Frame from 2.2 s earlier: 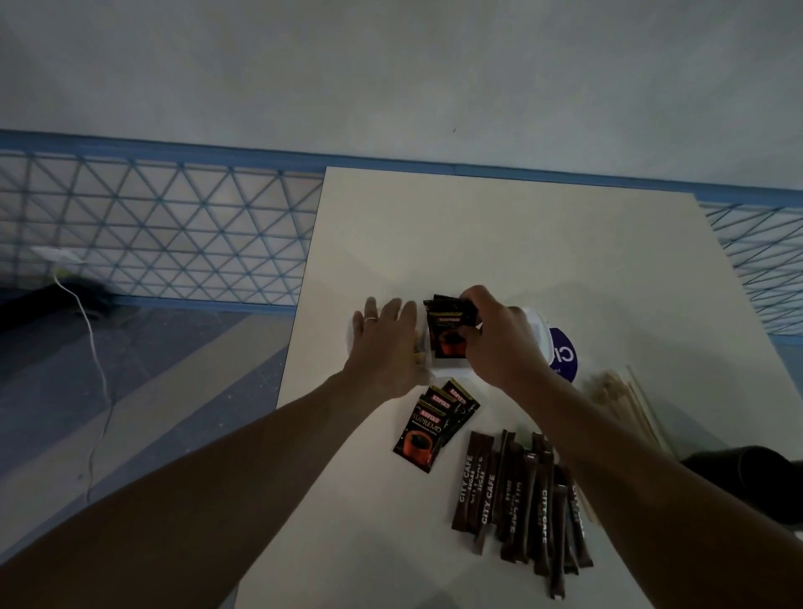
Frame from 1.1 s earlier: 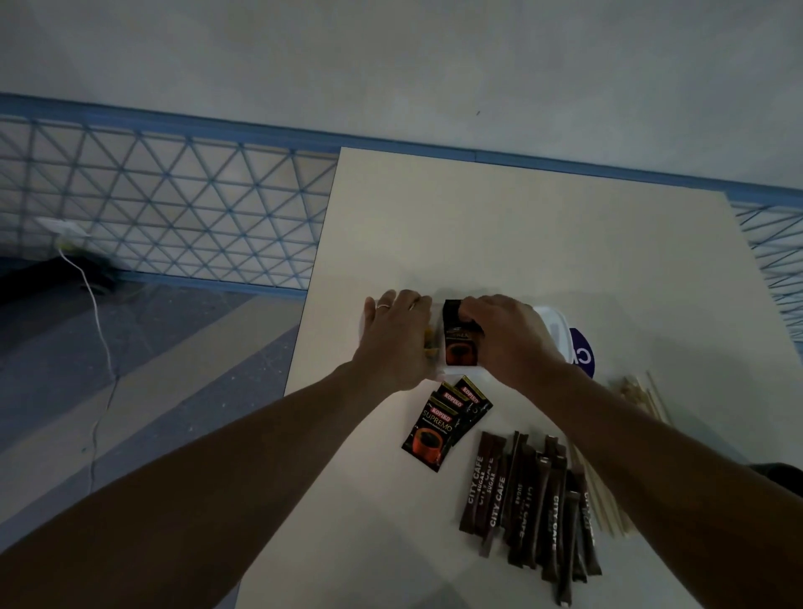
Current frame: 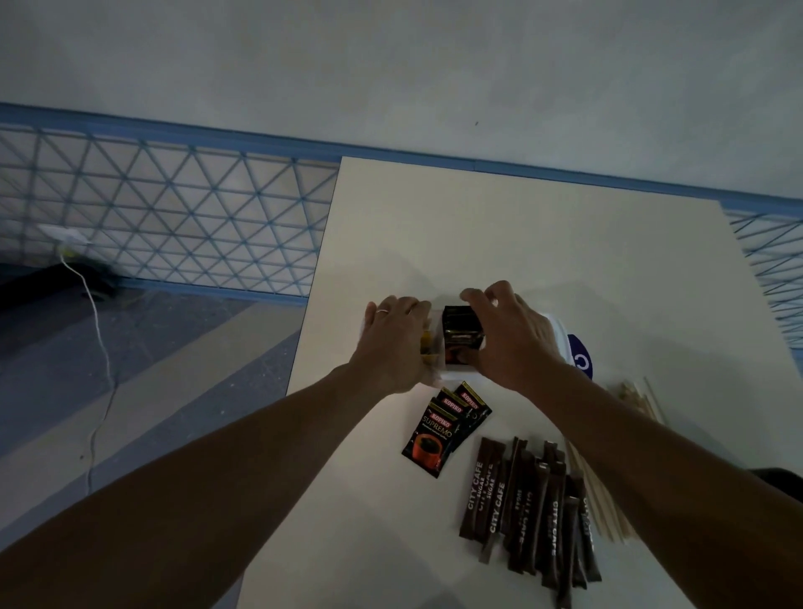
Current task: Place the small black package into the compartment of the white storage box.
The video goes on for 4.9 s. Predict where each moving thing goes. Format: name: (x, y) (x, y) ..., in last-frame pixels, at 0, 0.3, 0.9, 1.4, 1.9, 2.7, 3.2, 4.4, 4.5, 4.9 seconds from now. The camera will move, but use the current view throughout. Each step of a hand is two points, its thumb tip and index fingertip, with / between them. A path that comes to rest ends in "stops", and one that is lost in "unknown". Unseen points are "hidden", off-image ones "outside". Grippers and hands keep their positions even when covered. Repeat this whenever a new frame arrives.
stack of small black coffee packets: (444, 428) (444, 428) (448, 425) (434, 430) (447, 407) (471, 359) (481, 335) (464, 346) stops
left hand: (445, 382)/(427, 302) (451, 350)/(434, 297) (429, 445)/(414, 413) (430, 449)/(430, 409) (435, 413)/(435, 406) (459, 367)/(486, 367) (450, 366)/(426, 299) (448, 373)/(425, 302) stops
right hand: (461, 356)/(466, 295) (485, 343)/(482, 335) (474, 417)/(484, 391) (441, 432)/(433, 407) (449, 408)/(454, 367) (480, 370)/(467, 340) (486, 332)/(478, 316) (483, 343)/(472, 332) (485, 342)/(470, 328) (489, 341)/(479, 322)

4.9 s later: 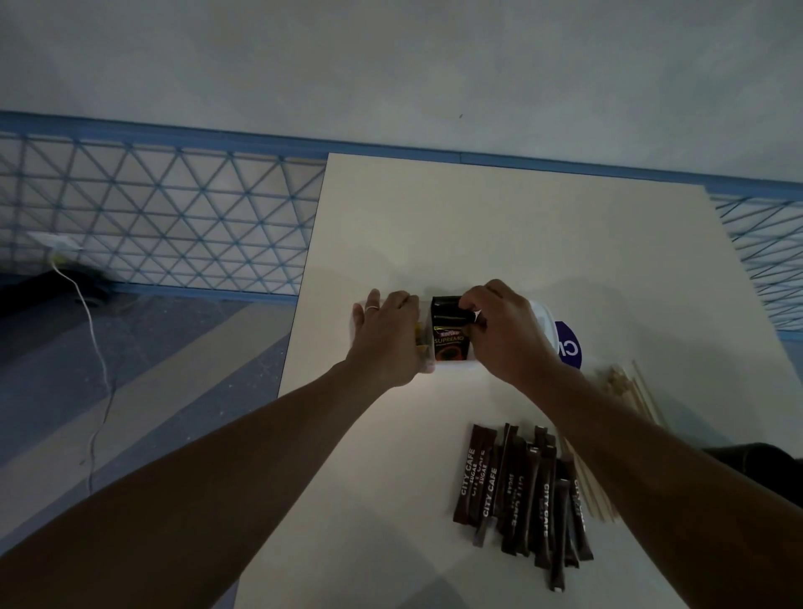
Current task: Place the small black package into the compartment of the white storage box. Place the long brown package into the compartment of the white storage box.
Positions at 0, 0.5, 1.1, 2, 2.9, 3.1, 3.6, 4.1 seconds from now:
bunch of long brown sachets: (474, 473) (474, 473) (474, 473) (471, 462) (455, 453) (447, 449) (457, 457) (462, 458)
bunch of long brown sachets: (566, 515) (566, 515) (566, 515) (550, 525) (555, 535) (552, 532) (537, 513) (541, 503)
left hand: (436, 365)/(412, 295) (452, 338)/(442, 297) (491, 461)/(475, 435) (476, 496)/(468, 445) (448, 473)/(446, 440) (436, 474)/(435, 444) (462, 475)/(452, 452) (449, 478)/(445, 459)
right hand: (476, 330)/(467, 311) (493, 332)/(490, 313) (549, 476)/(542, 471) (548, 522)/(561, 514) (540, 516)/(553, 513) (533, 516)/(543, 514) (521, 506)/(537, 504) (532, 482)/(534, 492)

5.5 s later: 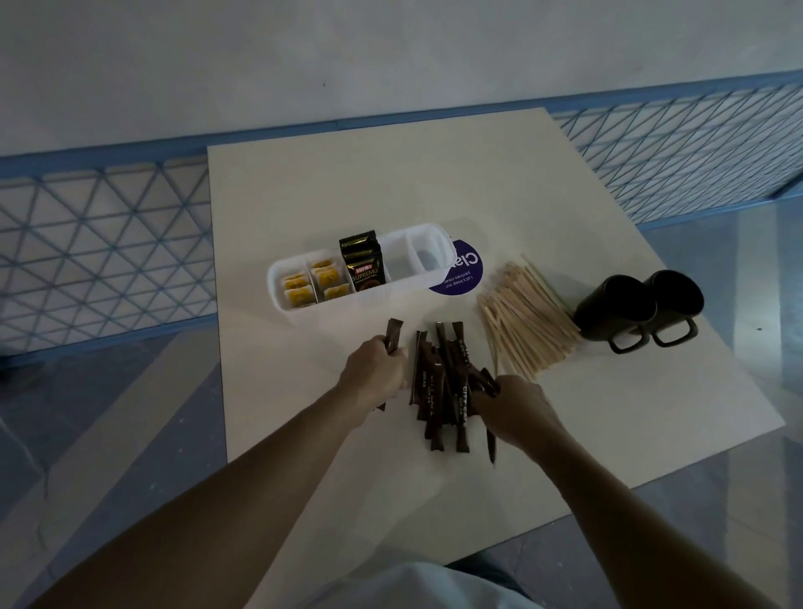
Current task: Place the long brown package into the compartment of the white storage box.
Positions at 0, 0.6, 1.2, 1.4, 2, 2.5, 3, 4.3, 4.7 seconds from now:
bunch of long brown sachets: (389, 352) (387, 262) (379, 219) (390, 227) (380, 248) stops
bunch of long brown sachets: (486, 396) (451, 261) (422, 208) (421, 211) (393, 240) (397, 240) (396, 244) stops
left hand: (402, 346)/(401, 351) (403, 253)/(414, 263) (392, 202)/(400, 210) (397, 210)/(398, 208) (367, 205)/(368, 196) (407, 262)/(374, 229) (384, 225)/(373, 213) (439, 370)/(428, 368) (435, 384)/(424, 374)
right hand: (475, 392)/(482, 404) (434, 254)/(426, 257) (411, 200)/(403, 209) (407, 205)/(401, 212) (389, 221)/(386, 218) (407, 226)/(411, 207) (397, 240)/(390, 224) (458, 379)/(476, 386) (458, 391)/(473, 390)

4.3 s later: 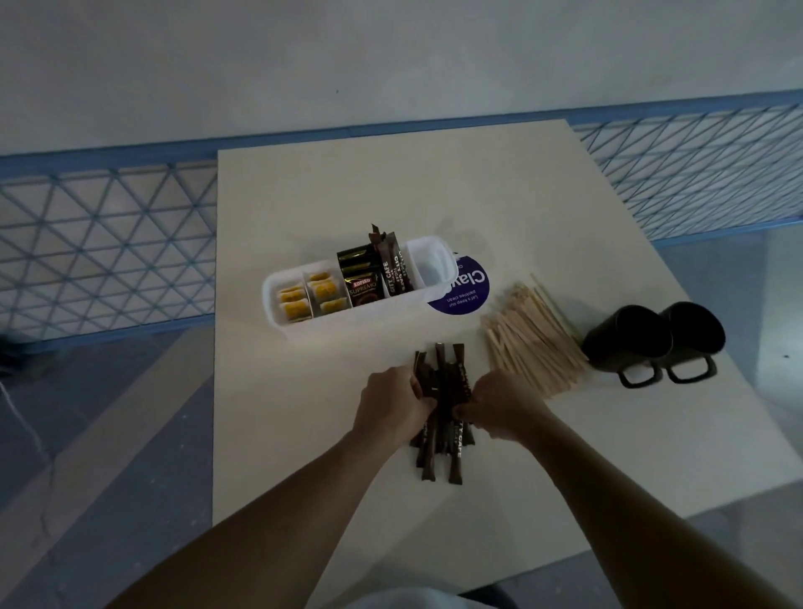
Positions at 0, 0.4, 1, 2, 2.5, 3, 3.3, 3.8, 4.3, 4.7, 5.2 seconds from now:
bunch of long brown sachets: (423, 408) (416, 407) (410, 404) (390, 407) (369, 402) (375, 407) (385, 410) (380, 381) (384, 322) (378, 255) (381, 250)
bunch of long brown sachets: (462, 398) (467, 403) (464, 387) (465, 384) (475, 372) (475, 377) (476, 383) (465, 395) (466, 339) (437, 247) (417, 229)
left hand: (434, 397)/(424, 394) (431, 411)/(420, 399) (421, 392)/(395, 363) (402, 406)/(386, 383) (367, 402)/(367, 391) (386, 409)/(369, 410) (386, 425)/(375, 410) (393, 374)/(383, 373) (392, 317)/(399, 306) (390, 247)/(395, 235) (394, 233)/(391, 227)
right hand: (455, 406)/(474, 414) (455, 419)/(471, 418) (459, 372)/(471, 372) (455, 381)/(456, 387) (460, 357)/(460, 367) (465, 371)/(463, 372) (465, 374)/(465, 377) (453, 391)/(462, 389) (452, 331)/(445, 335) (429, 241)/(419, 241) (409, 218)/(399, 217)

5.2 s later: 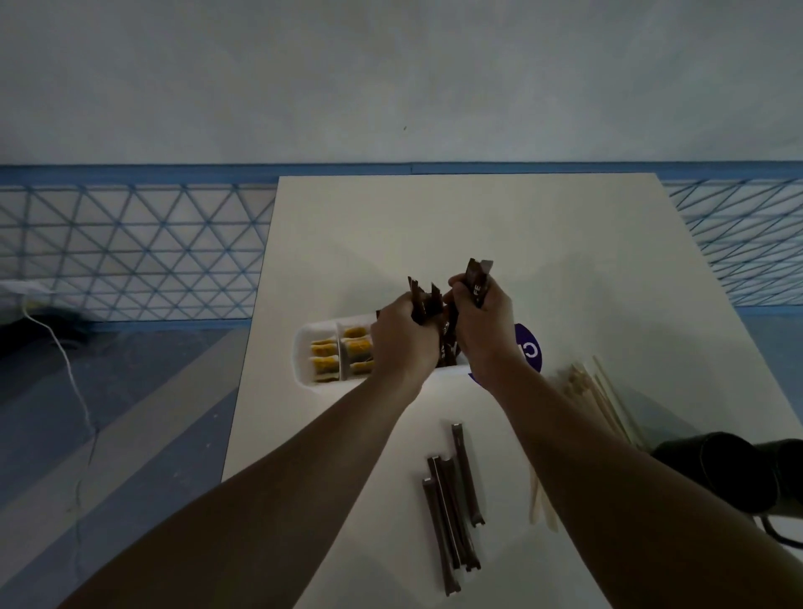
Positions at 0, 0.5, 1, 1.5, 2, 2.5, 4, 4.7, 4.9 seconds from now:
bunch of long brown sachets: (424, 311) (431, 324) (428, 323) (435, 327) (434, 323) stops
bunch of long brown sachets: (467, 301) (447, 324) stops
bunch of long brown sachets: (442, 529) (442, 529) (442, 529) (442, 529) (442, 529) (442, 529) (439, 505) (422, 497) (421, 474)
bunch of long brown sachets: (465, 491) (465, 491) (465, 491) (465, 491) (465, 491) (465, 491) (474, 506) (481, 501) (480, 484)
left hand: (440, 304)/(438, 295) (430, 313)/(423, 283) (434, 354)/(413, 289) (436, 322)/(431, 311) (430, 313)/(425, 283) (432, 363)/(433, 359) (451, 499)/(425, 465) (431, 497)/(421, 468) (431, 470)/(422, 448)
right hand: (459, 286)/(449, 284) (447, 295)/(442, 294) (469, 314)/(472, 280) (455, 323)/(448, 286) (470, 318)/(461, 281) (481, 375)/(470, 364) (465, 503)/(479, 493) (466, 495)/(475, 489) (475, 476)/(474, 480)

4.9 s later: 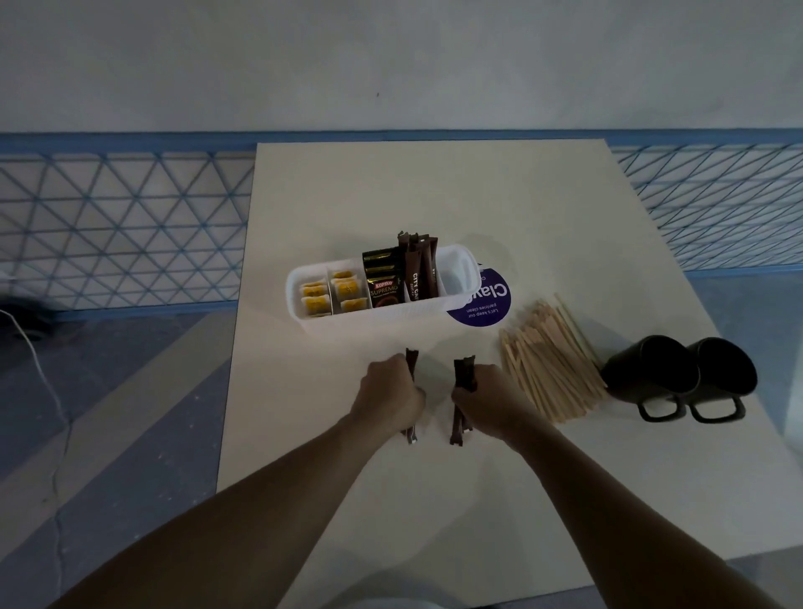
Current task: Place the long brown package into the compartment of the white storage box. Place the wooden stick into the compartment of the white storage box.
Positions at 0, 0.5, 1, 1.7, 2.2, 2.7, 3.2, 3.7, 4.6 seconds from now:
bunch of long brown sachets: (410, 393) (412, 268) (411, 258) (412, 265) stops
bunch of long brown sachets: (462, 399) (461, 267) (437, 262) (429, 264) stops
left hand: (419, 385)/(410, 370) (419, 256)/(418, 260) (422, 259)/(417, 248) (413, 250)/(395, 218) (414, 257)/(395, 221) (417, 274)/(411, 260) (459, 370)/(450, 360) (499, 381)/(482, 367) (513, 356)/(499, 350)
right hand: (457, 390)/(457, 395) (460, 262)/(458, 275) (437, 260)/(428, 252) (436, 270)/(440, 238) (432, 274)/(437, 229) (469, 305)/(473, 276) (491, 403)/(500, 385) (556, 371)/(557, 346) (563, 344)/(559, 357)

